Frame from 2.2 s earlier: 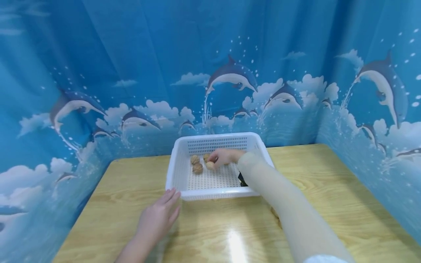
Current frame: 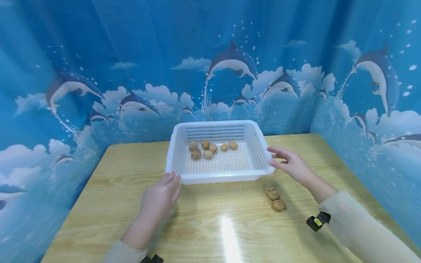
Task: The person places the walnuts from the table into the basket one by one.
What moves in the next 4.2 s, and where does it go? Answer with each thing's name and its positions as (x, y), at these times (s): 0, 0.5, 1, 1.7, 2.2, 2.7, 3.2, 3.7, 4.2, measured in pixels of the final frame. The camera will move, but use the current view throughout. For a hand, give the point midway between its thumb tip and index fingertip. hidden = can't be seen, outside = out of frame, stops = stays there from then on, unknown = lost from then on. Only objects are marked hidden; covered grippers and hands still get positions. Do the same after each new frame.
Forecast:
cracked walnut: (272, 194) (272, 194) (272, 194) (272, 191) (280, 174) (284, 157) (267, 151) (252, 145) (242, 137)
right hand: (268, 154) (277, 173) (275, 189) (270, 190) (279, 173) (283, 156) (265, 149) (252, 143) (241, 136)

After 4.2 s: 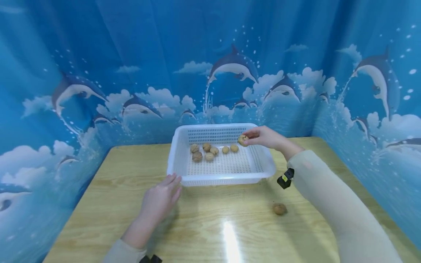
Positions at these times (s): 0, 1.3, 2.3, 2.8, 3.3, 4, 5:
cracked walnut: (243, 140) (224, 151) (227, 165) stops
right hand: (242, 138) (222, 152) (230, 139) (247, 142) (275, 159) (278, 201) (280, 203)

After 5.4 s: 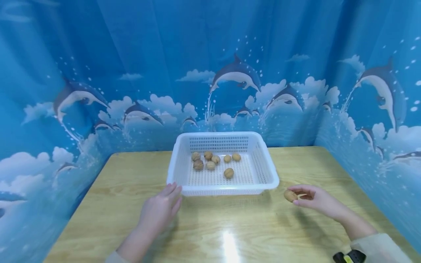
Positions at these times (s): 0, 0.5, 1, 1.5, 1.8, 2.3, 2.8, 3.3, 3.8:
brown walnut: (291, 196) (276, 174) (254, 150) (236, 143) (230, 142) (228, 147) (228, 159) (225, 166) (228, 165)
right hand: (291, 195) (277, 173) (254, 150) (235, 142) (229, 141) (226, 148) (226, 159) (221, 159) unknown

